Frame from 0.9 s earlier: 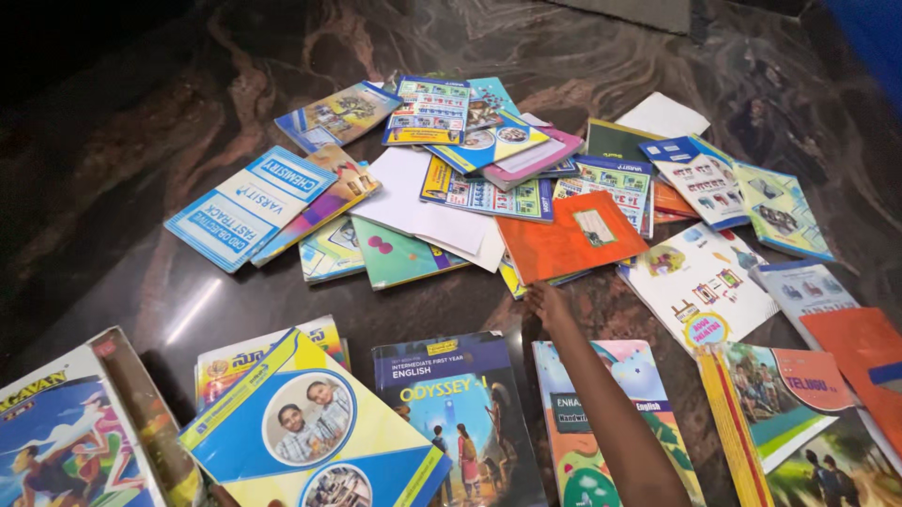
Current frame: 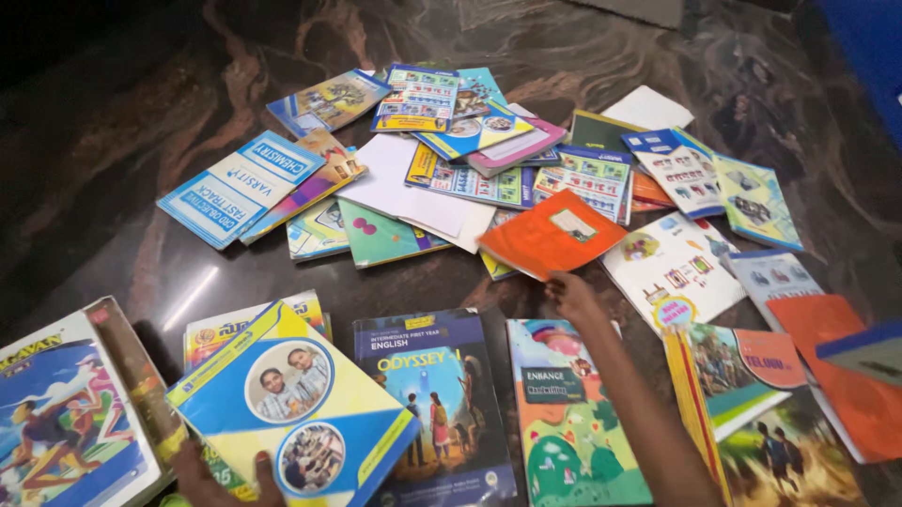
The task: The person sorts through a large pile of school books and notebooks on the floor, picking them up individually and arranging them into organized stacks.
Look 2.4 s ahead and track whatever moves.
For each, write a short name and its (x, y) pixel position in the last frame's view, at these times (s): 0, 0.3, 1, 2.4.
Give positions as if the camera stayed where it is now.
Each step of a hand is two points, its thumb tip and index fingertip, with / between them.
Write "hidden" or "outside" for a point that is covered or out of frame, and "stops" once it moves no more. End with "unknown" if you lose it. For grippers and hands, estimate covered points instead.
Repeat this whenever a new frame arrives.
orange notebook with white label: (552, 235) (551, 248) (519, 416) (308, 398)
left hand: (259, 455)/(189, 447) (413, 424)/(376, 391) (441, 448)/(473, 408) (234, 409)/(214, 397)
right hand: (542, 272)/(543, 276) (554, 289)/(548, 281) (640, 494)/(613, 455) (380, 394)/(384, 360)

